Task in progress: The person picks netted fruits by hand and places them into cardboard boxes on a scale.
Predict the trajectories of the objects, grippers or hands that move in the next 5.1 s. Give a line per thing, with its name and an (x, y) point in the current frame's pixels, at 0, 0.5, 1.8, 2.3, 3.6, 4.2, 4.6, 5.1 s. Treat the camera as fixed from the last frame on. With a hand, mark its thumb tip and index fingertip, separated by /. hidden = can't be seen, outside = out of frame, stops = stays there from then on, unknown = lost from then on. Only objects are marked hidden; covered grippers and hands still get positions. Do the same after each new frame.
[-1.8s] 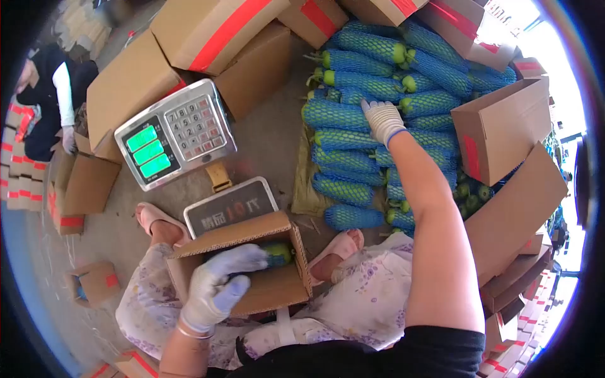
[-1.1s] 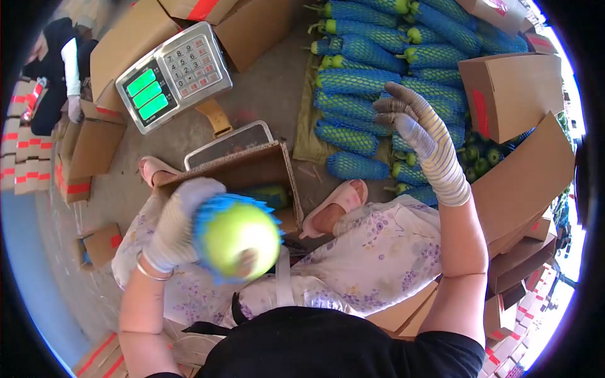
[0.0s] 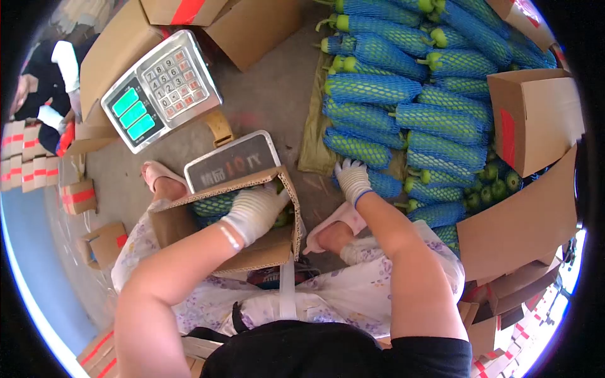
cardboard box with red tape: (227, 222) (229, 224) (229, 224) (232, 223) (250, 202) (252, 200) (250, 206) (227, 229)
green gourd in blue net: (227, 205) (245, 188) (245, 188) (245, 188) (251, 189) (254, 186) (246, 193) (186, 254)
green gourd in blue net: (371, 182) (357, 181) (182, 264) (352, 243) (341, 213) stops
left hand: (273, 206)/(277, 197) (220, 227)/(223, 203) (163, 263)/(148, 247) (168, 263)/(165, 236) (178, 233)/(171, 213) (182, 231)/(172, 211) (178, 232)/(168, 211) (153, 263)/(167, 232)
right hand: (344, 174)/(340, 164) (359, 194)/(354, 159) (219, 257)/(232, 205) (452, 238)/(465, 166) (218, 211)/(212, 182) (224, 213)/(217, 179) (225, 220)/(214, 190) (193, 276)/(170, 235)

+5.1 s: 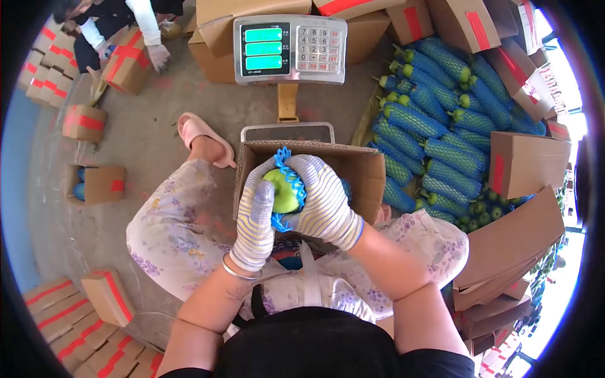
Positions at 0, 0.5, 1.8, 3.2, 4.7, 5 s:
cardboard box with red tape: (312, 181) (312, 181) (307, 181) (331, 187) (313, 187) (311, 186)
green gourd in blue net: (287, 190) (294, 201) (307, 165) stops
green gourd in blue net: (397, 197) (397, 197) hidden (393, 176) (318, 193) (314, 193)
left hand: (266, 181)/(278, 160) (267, 188)/(284, 171) (249, 181)/(234, 157) (282, 156)/(273, 130) (315, 200)/(318, 176) (303, 207)/(304, 181)
right hand: (276, 220)/(285, 162) (276, 230)/(289, 177) (316, 165)/(316, 161) (440, 199)/(407, 154) (461, 182)/(468, 158) (465, 192)/(478, 169)

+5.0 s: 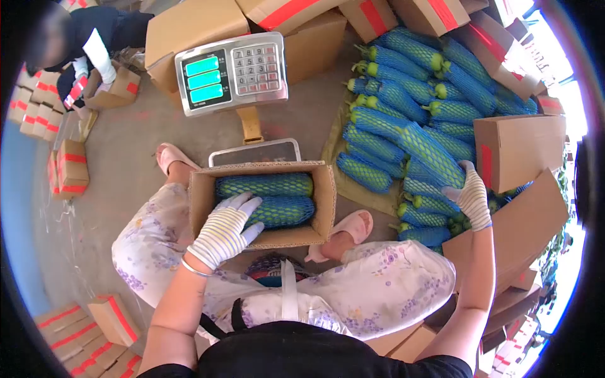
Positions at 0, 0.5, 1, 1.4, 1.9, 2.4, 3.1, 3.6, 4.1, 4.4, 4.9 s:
cardboard box with red tape: (263, 205) (260, 201) (260, 201) (262, 198) (135, 217) (125, 263) (113, 248) (105, 237) stops
cardboard box with red tape: (192, 28) (192, 28) (192, 28) (192, 28) (192, 28) (175, 29) (127, 208) (243, 224) (253, 221) (252, 221) (244, 218)
green gourd in blue net: (274, 211) (262, 215) (262, 215) (262, 215) (262, 215) hidden hidden hidden hidden hidden hidden
green gourd in blue net: (432, 156) (258, 186) (97, 242) stops
green gourd in blue net: (383, 124) (383, 124) (383, 124) (383, 124) (383, 124) (383, 124) (383, 124) (383, 124) (380, 125) (372, 122) (246, 229)
left hand: (258, 227)/(257, 201) (242, 252)/(240, 233) (186, 199)/(176, 177) (210, 210)/(191, 214) (120, 255)/(122, 256) (137, 283)/(142, 277) (69, 245)/(76, 229) (181, 232)/(175, 195) (187, 228)/(176, 205) (193, 224)/(183, 203) (192, 210)/(191, 192)
right hand: (443, 192)/(457, 164) (290, 208)/(286, 177) (346, 206)/(359, 197) (317, 216)/(344, 214) (158, 204)/(167, 201) (139, 85)/(132, 78) (193, 212)/(188, 207) (316, 209)/(306, 204) (388, 137)/(386, 113) (380, 142)/(384, 109) (251, 239)/(255, 213)

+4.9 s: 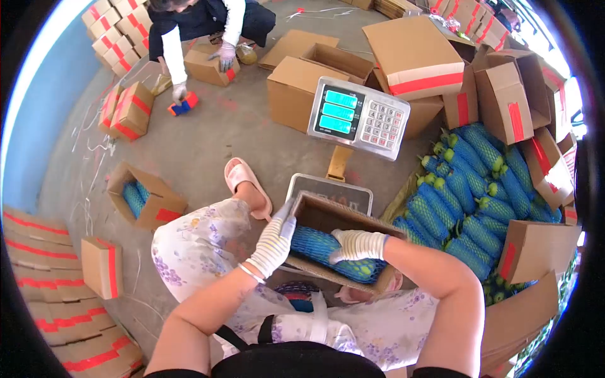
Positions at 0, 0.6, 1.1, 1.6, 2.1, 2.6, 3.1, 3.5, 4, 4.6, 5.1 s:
cardboard box with red tape: (340, 244) (348, 256) (346, 253) (347, 254) (365, 271) (350, 252) (325, 251) (312, 248) (352, 253) stops
green gourd in blue net: (331, 253) (341, 254) (341, 254) (341, 254) (349, 257) (357, 259) (357, 257) (357, 256) (357, 254) (289, 227) (299, 227)
green gourd in blue net: (428, 217) (428, 217) (436, 205) (425, 215) (381, 240) (417, 251) (399, 250) stops
green gourd in blue net: (468, 257) (468, 257) (468, 257) (468, 257) (468, 257) (468, 257) (468, 257) (464, 257) (464, 255) (344, 256) (324, 248)
left hand: (293, 220)/(294, 204) (303, 230)/(298, 211) (294, 231)/(285, 209) (297, 229)/(297, 208) (337, 250)/(335, 218) (356, 266)/(362, 249) (341, 270)/(346, 254) (329, 265)/(337, 250) (362, 264)/(381, 235) (284, 213)/(304, 220) (294, 222)/(306, 217)
right hand: (335, 263)/(338, 242) (401, 217)/(399, 206) (426, 236)/(440, 219) (436, 242)/(434, 224) (414, 274)/(403, 241) (423, 267)/(427, 260) (410, 263)/(419, 249) (472, 269)/(480, 255) (466, 283)/(478, 267) (349, 266)/(359, 251) (342, 267)/(346, 258)

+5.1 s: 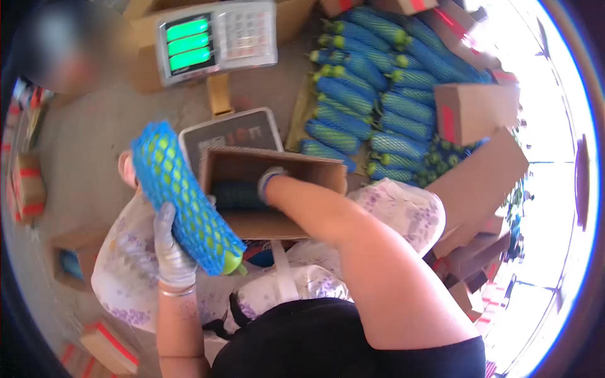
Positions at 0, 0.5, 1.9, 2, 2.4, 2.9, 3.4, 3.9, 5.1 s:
cardboard box with red tape: (272, 194) (272, 194) (272, 194) (272, 194) (272, 194) (272, 194) (257, 156) (260, 164) (260, 164)
green gourd in blue net: (187, 198) (178, 204) (178, 203) (179, 203) (181, 199) (178, 199) (173, 203) (165, 209) (200, 200)
green gourd in blue net: (408, 109) (408, 109) (360, 180) (328, 207) (252, 193) (251, 152) stops
green gourd in blue net: (398, 146) (398, 146) (398, 146) (398, 146) (398, 146) (398, 146) (398, 146) (391, 145) (246, 185)
left hand: (164, 205)/(185, 185) (174, 204)/(186, 189) (167, 220)/(178, 188) (163, 221)/(178, 187) (155, 214)/(181, 185) (156, 211)/(181, 187) (162, 208)/(179, 184) (161, 187)/(174, 180) (180, 221)/(201, 190)
right hand: (269, 205)/(269, 193) (377, 131)/(375, 117) (419, 204)/(362, 167) (383, 221)/(325, 206) (286, 210)/(263, 170) (349, 137)/(346, 127) (333, 154)/(335, 150) (402, 160)/(404, 142) (277, 196)/(257, 159)

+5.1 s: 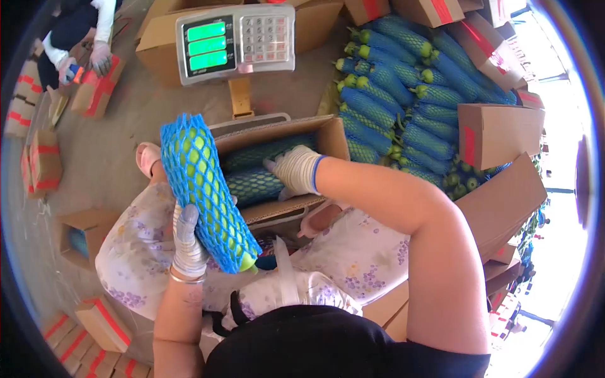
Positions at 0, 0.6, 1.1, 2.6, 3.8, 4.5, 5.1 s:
green gourd in blue net: (208, 194) (198, 202) (198, 207) (104, 226) (314, 128) (423, 131) (387, 141)
green gourd in blue net: (428, 144) (427, 142) (425, 141) (255, 150) hidden (266, 151) (260, 159)
left hand: (185, 209)/(210, 185) (172, 216)/(193, 193) (179, 190)/(198, 184) (75, 236)/(103, 198) (319, 142)/(293, 106) (312, 175)/(308, 170) (320, 181)/(316, 177)
right hand: (284, 199)/(269, 162) (401, 151)/(404, 132) (428, 153)/(434, 135) (294, 164)/(287, 133) (369, 176)/(340, 134) (462, 142)/(403, 113) (412, 154)/(366, 135)

